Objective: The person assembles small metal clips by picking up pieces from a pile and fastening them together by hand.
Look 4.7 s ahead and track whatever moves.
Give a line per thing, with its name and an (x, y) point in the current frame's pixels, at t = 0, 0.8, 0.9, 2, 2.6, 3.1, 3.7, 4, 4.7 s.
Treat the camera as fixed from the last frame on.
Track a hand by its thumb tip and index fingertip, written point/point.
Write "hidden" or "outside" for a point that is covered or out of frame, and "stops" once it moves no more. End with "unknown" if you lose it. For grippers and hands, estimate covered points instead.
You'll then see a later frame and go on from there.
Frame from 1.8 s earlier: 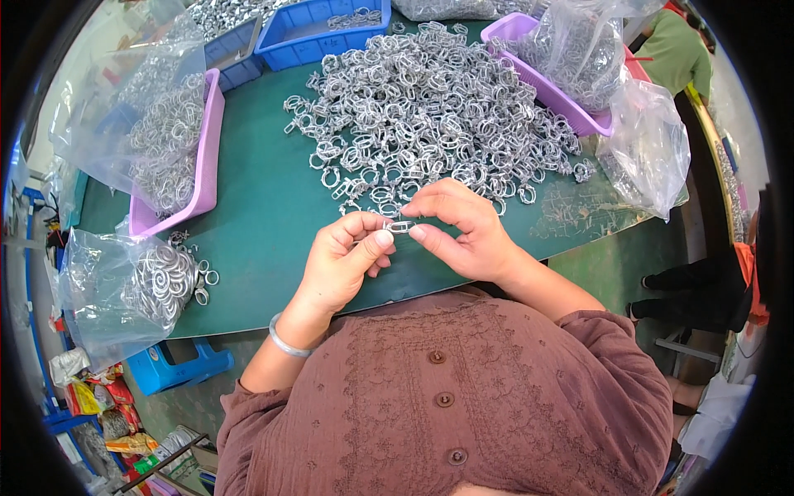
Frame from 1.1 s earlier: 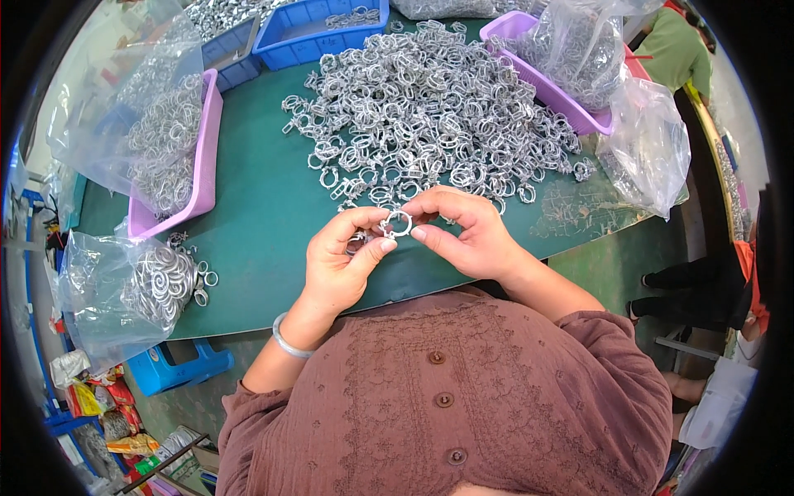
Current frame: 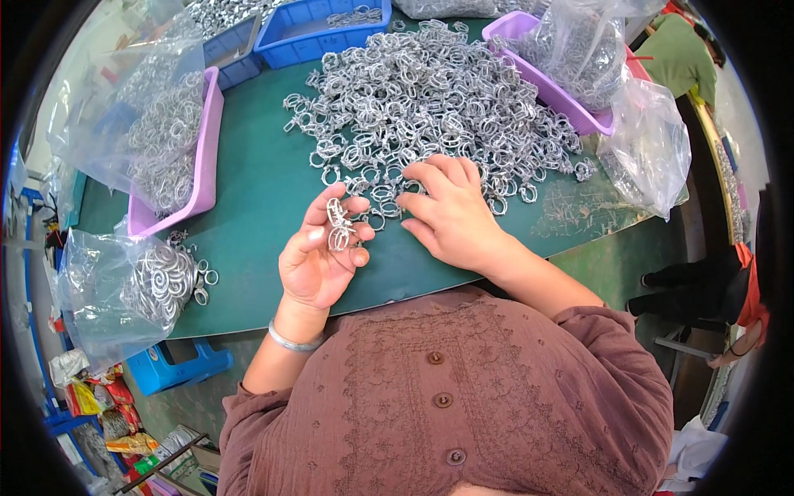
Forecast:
bunch of silver metal clips: (339, 229) (387, 243) (389, 243) (388, 232) (382, 239) (367, 226) stops
silver metal ring clip: hidden (397, 193) (394, 195) (407, 207) (408, 201) (403, 207) (406, 210) stops
left hand: (317, 228)/(343, 194) (369, 217)/(392, 210) (375, 216)/(397, 210) (385, 214)/(391, 207) (377, 206)/(396, 206) (392, 221)/(395, 211) (396, 226)/(393, 206) (395, 227)/(393, 200) (396, 226)/(397, 191)
right hand: (414, 221)/(408, 204) (415, 206)/(406, 191) (413, 210)/(405, 194) (427, 203)/(412, 188) (429, 196)/(415, 183) (423, 215)/(412, 184) stops

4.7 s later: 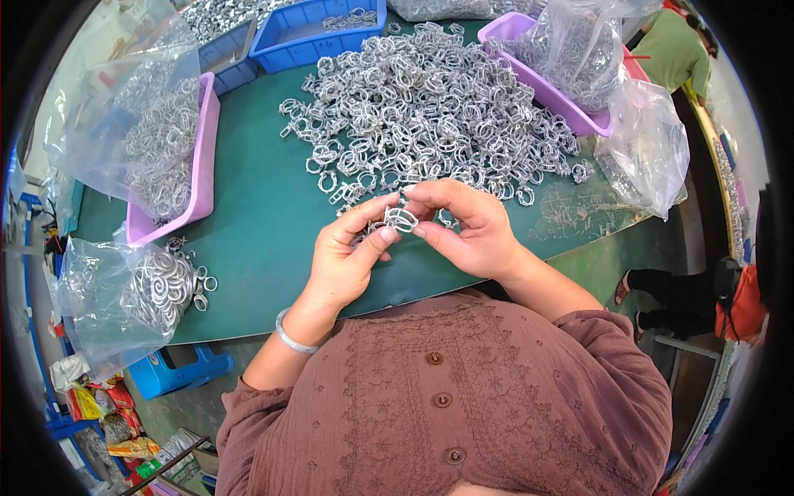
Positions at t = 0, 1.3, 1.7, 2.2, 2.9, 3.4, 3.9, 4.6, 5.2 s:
bunch of silver metal clips: (368, 232) (352, 262) (369, 257) (361, 259) (365, 260) (361, 255) (373, 252) (394, 253) (397, 240)
silver metal ring clip: hidden (383, 203) (377, 220) (382, 224) (386, 226) (384, 222) (397, 221) (418, 221) (423, 214)
left hand: (393, 232)/(394, 197) (357, 229)/(363, 220) (373, 223)/(381, 215) (359, 221)/(384, 221) (364, 221)/(381, 219) (363, 214)/(382, 219) (374, 211)/(395, 220) (396, 203)/(418, 222) (401, 193)/(417, 207)
right hand: (421, 224)/(412, 196) (393, 213)/(395, 209) (393, 232)/(389, 213) (405, 233)/(391, 211) (407, 219)/(399, 212) (404, 221)/(396, 213) (415, 215)/(404, 205) (442, 214)/(431, 209) (443, 222)/(434, 211)

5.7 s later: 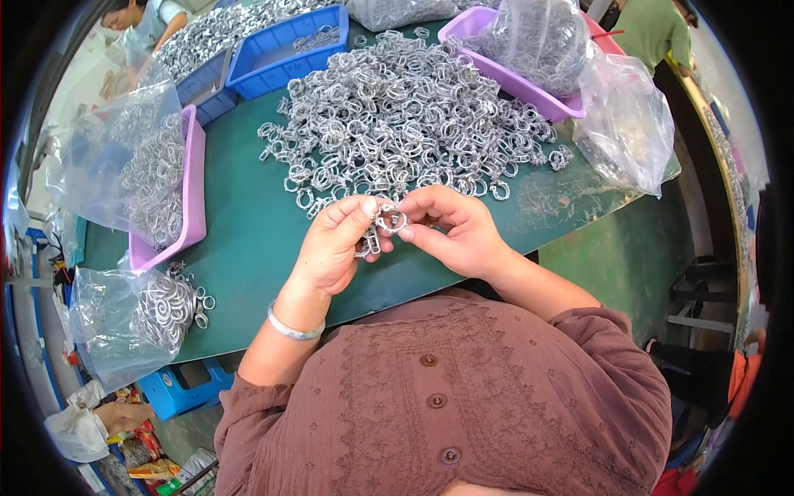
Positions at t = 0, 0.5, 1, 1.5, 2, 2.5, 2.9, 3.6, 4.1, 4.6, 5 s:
bunch of silver metal clips: (368, 243) (359, 240) (344, 237) (308, 235) hidden hidden hidden hidden hidden hidden hidden
silver metal ring clip: (390, 218) (380, 214) (360, 190) hidden hidden hidden hidden hidden hidden hidden hidden
left hand: (369, 199)/(388, 208) (360, 196)/(380, 203) (340, 196)/(362, 194) (299, 210)/(318, 192) (63, 95)/(69, 82) (103, 150)/(96, 146) (77, 111)/(74, 107) (353, 252)/(347, 209) (360, 264)/(353, 232) (364, 260)/(356, 230) (361, 250)/(370, 244)
right hand: (408, 228)/(397, 213) (399, 222)/(391, 200) (367, 192)/(360, 168) (311, 69)/(317, 40) (423, 144)/(410, 124) (448, 181)/(439, 165) (385, 249)/(358, 219) (379, 239)/(366, 238) (387, 249)/(368, 230) (383, 257)/(370, 207) (385, 261)/(375, 221)

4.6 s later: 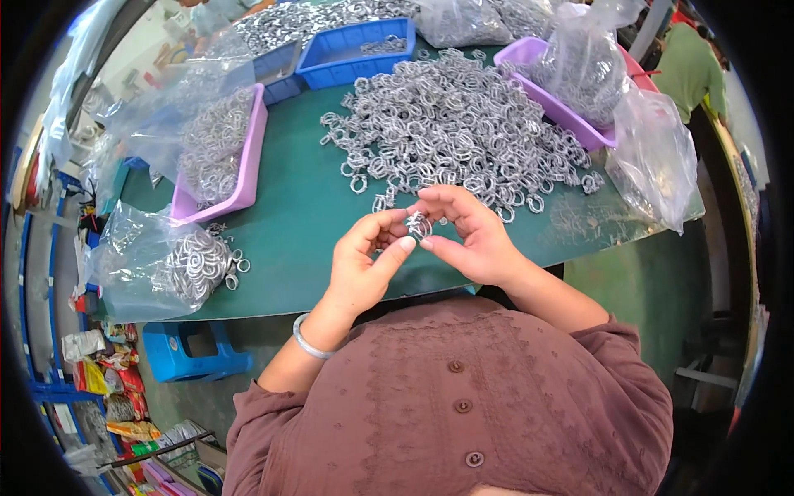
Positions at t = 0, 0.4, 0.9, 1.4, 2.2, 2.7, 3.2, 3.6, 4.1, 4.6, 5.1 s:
silver metal ring clip: (418, 226) (419, 232) (416, 218) (416, 217) (414, 214) (415, 213) (415, 215) (416, 216) (416, 217) (404, 215) (370, 226)
left hand: (409, 243)/(405, 217) (407, 234)/(416, 231) (398, 217)/(413, 212) (394, 213)/(411, 209) (395, 215)/(406, 208) (397, 214)/(407, 208) (400, 216)/(407, 206) (405, 226)/(402, 195) (405, 232)/(397, 189) (399, 227)/(400, 193) (360, 219)/(377, 202)
right hand: (426, 243)/(423, 195) (428, 247)/(425, 208) (429, 231)/(422, 208) (426, 223)/(422, 202) (431, 216)/(421, 201) (430, 212)/(420, 206) (430, 216)/(421, 208) (431, 221)/(423, 204) (431, 223)/(422, 201) (431, 219)/(423, 189) (439, 225)/(440, 204)

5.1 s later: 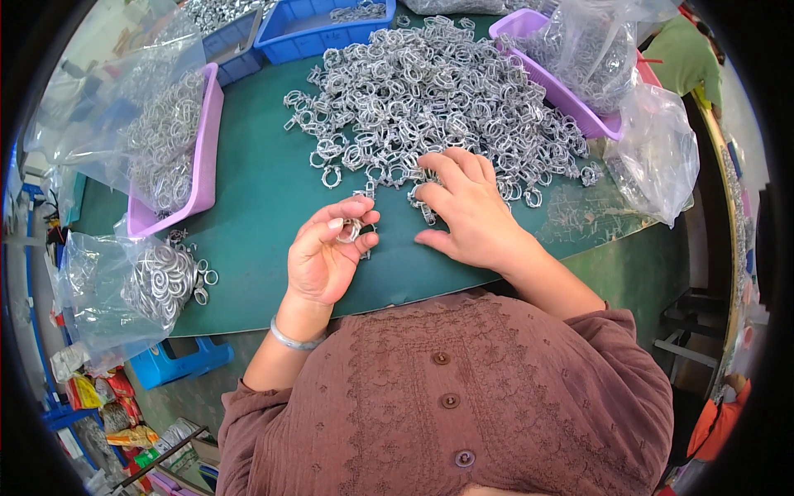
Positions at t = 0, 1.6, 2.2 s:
silver metal ring clip: (349, 229) (362, 239) (362, 237)
left hand: (337, 222)/(356, 200) (394, 238)/(391, 196) (395, 237)/(377, 177)
right hand: (428, 222)/(429, 200) (425, 227)/(421, 212) (425, 230)/(415, 208)

